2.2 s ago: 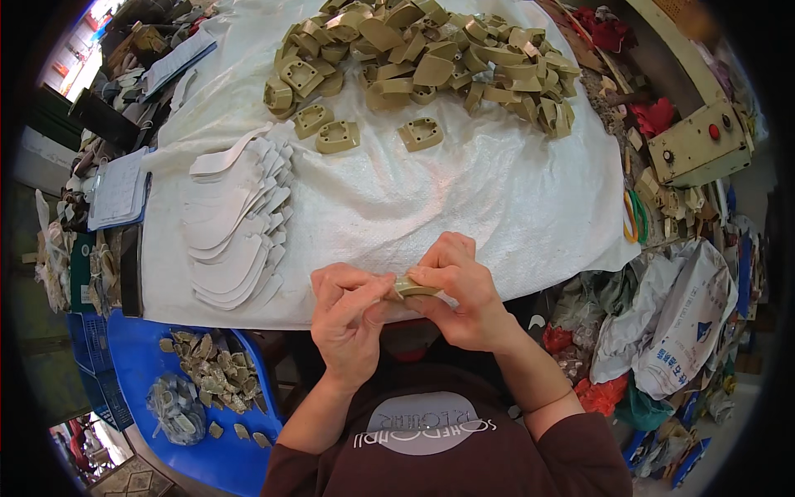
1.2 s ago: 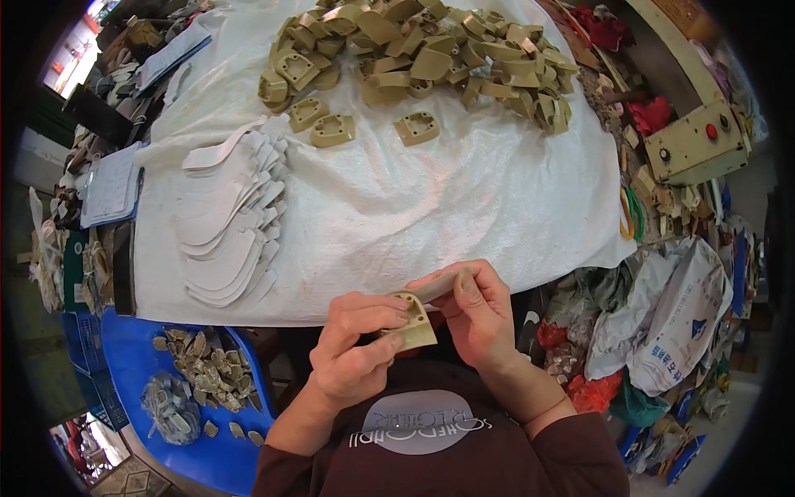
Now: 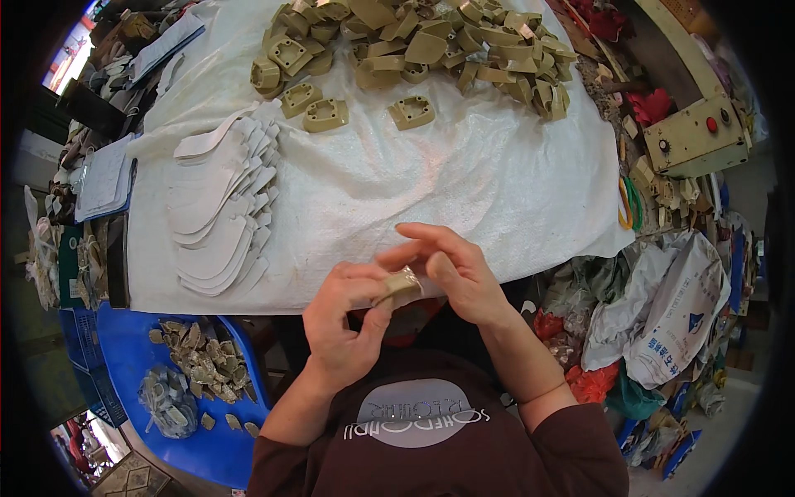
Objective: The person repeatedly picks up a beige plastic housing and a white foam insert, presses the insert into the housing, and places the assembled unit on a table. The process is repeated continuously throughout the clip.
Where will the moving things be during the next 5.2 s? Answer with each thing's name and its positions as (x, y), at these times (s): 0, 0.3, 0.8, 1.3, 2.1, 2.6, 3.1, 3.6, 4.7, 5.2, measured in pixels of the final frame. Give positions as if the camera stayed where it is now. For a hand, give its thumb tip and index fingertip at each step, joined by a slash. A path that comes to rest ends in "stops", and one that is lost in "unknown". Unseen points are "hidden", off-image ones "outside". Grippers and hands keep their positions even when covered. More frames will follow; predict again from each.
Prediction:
beige plastic housing: (400, 290) (396, 283) (396, 277) (397, 303) (374, 286) (371, 276) (385, 282) (404, 293) (312, 284) hidden
white curved strip: (411, 282) (408, 289) (408, 275) (382, 299) (363, 263) (360, 251) (385, 297) (406, 309) (326, 280) hidden
left hand: (390, 300)/(383, 294) (393, 291)/(385, 279) (398, 293)/(381, 289) (384, 298)/(387, 235) (353, 276)/(353, 228) (306, 278)/(344, 217) (399, 299)/(374, 253) (406, 303)/(390, 263) (329, 290)/(288, 269) (212, 328)/(188, 317)
right hand: (412, 275)/(398, 244) (405, 280)/(402, 262) (430, 288)/(420, 252) (399, 332)/(402, 260) (401, 299)/(369, 259) (411, 280)/(391, 229) (424, 253)/(401, 251) (417, 250)/(401, 256) (352, 276)/(335, 239) (242, 252)/(225, 251)

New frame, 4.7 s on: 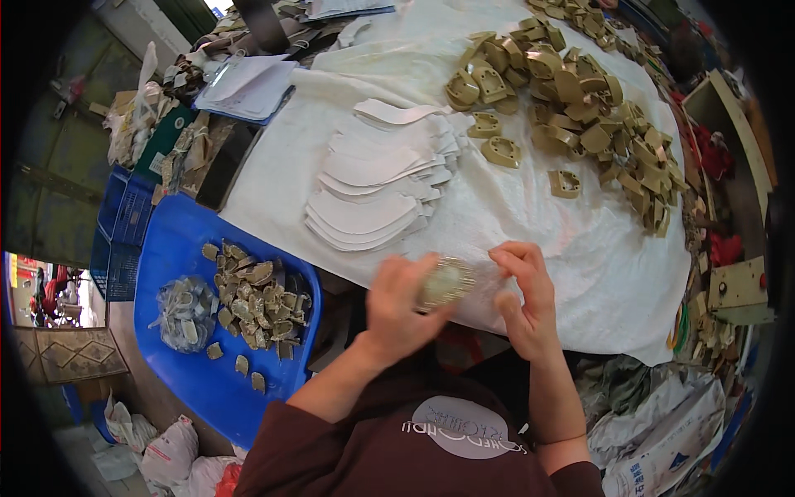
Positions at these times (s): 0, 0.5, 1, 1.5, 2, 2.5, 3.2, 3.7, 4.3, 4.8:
beige plastic housing: (565, 184) (565, 184) (565, 184) (559, 185) (623, 197) (570, 277) (531, 314) (516, 298) (524, 305) (510, 310)
white curved strip: hidden hidden (433, 216) (485, 250) (473, 257) (483, 263) (493, 298) (492, 289) (511, 302) (507, 319)
left hand: (449, 295)/(435, 261) (306, 275)/(292, 253) (381, 271)/(365, 240) (479, 252)/(503, 245) (479, 269)/(497, 259) (476, 267)/(497, 251) (481, 304)/(501, 292) (482, 287)/(495, 276) (507, 310)/(513, 286) (508, 320)/(506, 312)
right hand: (487, 293)/(493, 257) (392, 225)/(379, 216) (474, 228)/(473, 228) (554, 198)/(558, 174) (605, 201)/(627, 187) (565, 286)/(581, 261) (526, 310)/(554, 305) (519, 317)/(527, 304) (516, 321)/(529, 304) (502, 325)/(518, 312)

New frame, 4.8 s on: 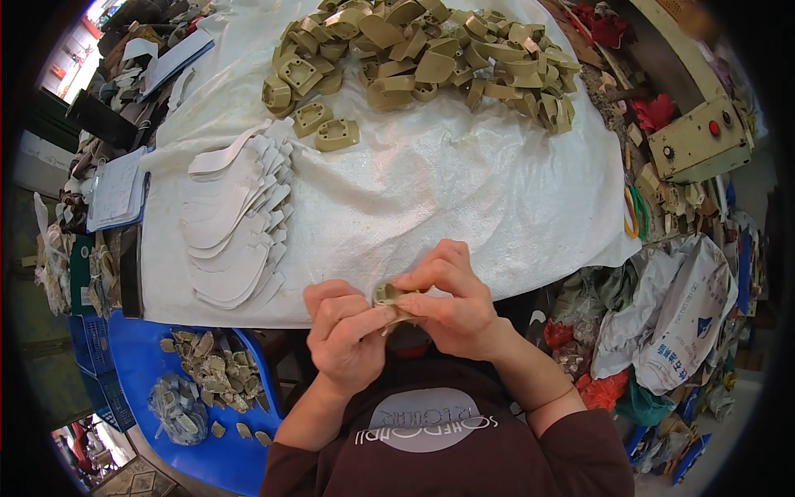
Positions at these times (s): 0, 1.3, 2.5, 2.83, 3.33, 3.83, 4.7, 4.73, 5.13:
beige plastic housing: (391, 302) (414, 310) (417, 295) (429, 280) (419, 306) (398, 286) (419, 286) (413, 289) (424, 293)
white curved strip: (395, 311) (422, 307) (428, 294) (405, 283) (401, 283) (377, 264) (414, 300) (410, 304) (415, 308)
left hand: (401, 310)/(387, 307) (411, 314)/(395, 319) (416, 310)/(403, 302) (403, 325)/(398, 280) (376, 305)/(393, 247) (371, 282)/(363, 234) (424, 312)/(400, 257) (421, 312)/(397, 259) (413, 308)/(406, 268)
right hand: (400, 315)/(399, 302) (426, 306)/(409, 268) (437, 308)/(427, 279) (424, 310)/(422, 247) (418, 290)/(401, 271) (410, 297)/(383, 261) (416, 295)/(412, 263) (420, 288)/(413, 261) (425, 269)/(418, 270)

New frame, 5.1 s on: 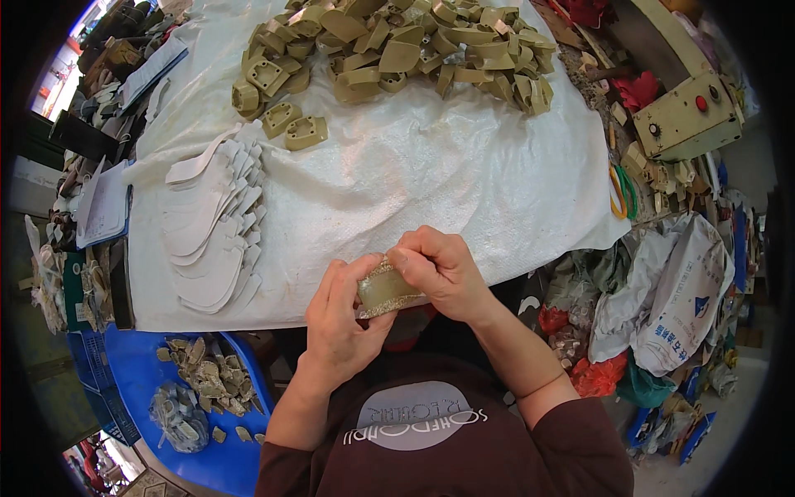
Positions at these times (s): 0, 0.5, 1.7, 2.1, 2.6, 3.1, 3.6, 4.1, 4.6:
white curved strip: (390, 303) (403, 290) hidden hidden hidden hidden hidden hidden hidden
beige plastic housing: (306, 133) (306, 133) (306, 133) (306, 133) (306, 133) (316, 117) (346, 79) (443, 222) (375, 283)
white curved strip: hidden hidden hidden (226, 283) (297, 231) (307, 196) (312, 194) (325, 239) (332, 273)
left hand: (390, 303)/(377, 263) (403, 284)/(370, 269) (200, 356)/(177, 346) (198, 282)/(184, 256) (304, 252)/(323, 223) (349, 238)/(342, 198) (345, 238)/(340, 196) (314, 251)/(325, 219) (322, 273)/(359, 257)
right hand: (397, 263)/(392, 264) (400, 251)/(382, 243) (248, 272)/(229, 264) (265, 269)/(255, 273) (345, 199)/(328, 184) (322, 123)/(325, 103) (365, 82)/(363, 75) (443, 225)/(440, 207) (385, 276)/(389, 266)

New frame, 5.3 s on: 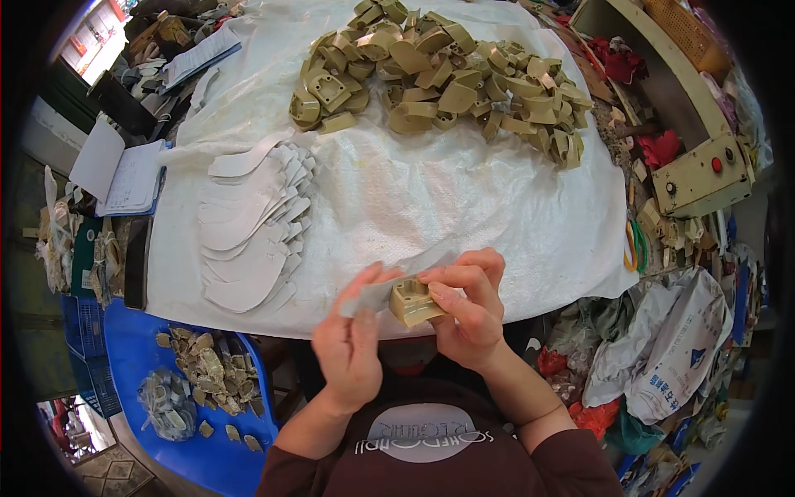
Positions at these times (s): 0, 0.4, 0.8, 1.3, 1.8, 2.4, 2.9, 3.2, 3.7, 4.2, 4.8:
beige plastic housing: (416, 302) (408, 297) (419, 301) (405, 322) (393, 307) (420, 307) (422, 317) (416, 310) (427, 314) (438, 301) (428, 333)
white curved strip: (379, 293) (395, 296) (407, 301) (399, 321) (428, 276) (434, 307) (428, 312) (429, 304) (432, 314) (421, 292) (411, 317)
left hand: (361, 302)/(377, 279) (387, 308)/(392, 285) (402, 311)/(399, 289) (416, 322)/(403, 320) (389, 322)/(384, 324) (414, 324)/(419, 323) (416, 330)/(412, 334) (411, 320)/(401, 314) (428, 315)/(417, 309) (415, 342)/(409, 287) (393, 326)/(412, 262)
right hand: (423, 301)/(429, 292) (432, 318)/(418, 300) (424, 310)/(420, 294) (417, 329)/(408, 316) (437, 303)/(427, 285) (450, 307)/(420, 294) (430, 319)/(417, 273) (435, 316)/(425, 284) (430, 310)/(438, 303) (432, 332)/(436, 266) (412, 299)/(399, 297)

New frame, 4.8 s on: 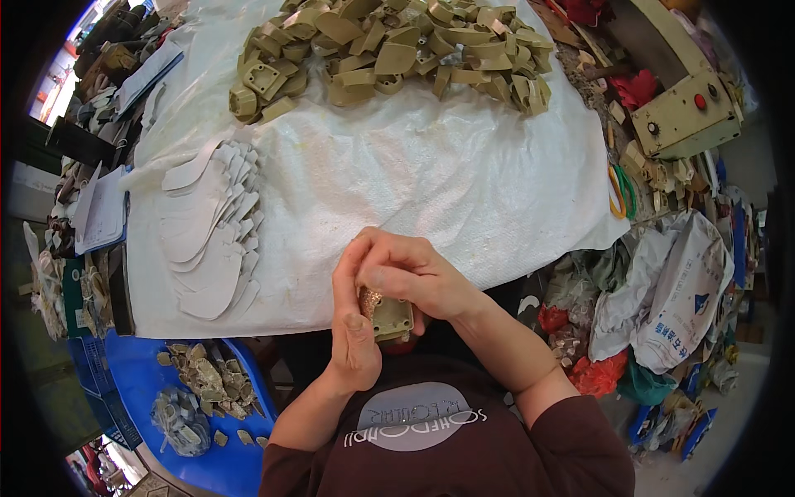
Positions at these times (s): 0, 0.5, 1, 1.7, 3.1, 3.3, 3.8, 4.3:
beige plastic housing: (389, 316) (362, 290) (359, 285) (379, 290) hidden hidden hidden hidden
white curved strip: (371, 299) (360, 274) (343, 266) (382, 305) hidden hidden hidden hidden
white curved strip: hidden hidden hidden hidden (209, 301) (216, 287) (275, 250) (331, 251)
left hand: (345, 314)/(367, 240) (346, 290)/(339, 243) (341, 301)/(322, 226) (380, 308)/(369, 262) (198, 366)/(174, 357) (197, 313)/(187, 290) (258, 304)/(252, 264) (310, 250)/(345, 231)
right hand: (370, 280)/(358, 279) (387, 298)/(357, 260) (385, 296)/(384, 238) (392, 263)/(389, 265) (249, 278)/(226, 279) (249, 277)/(237, 283) (345, 251)/(333, 247) (397, 78)/(400, 42)

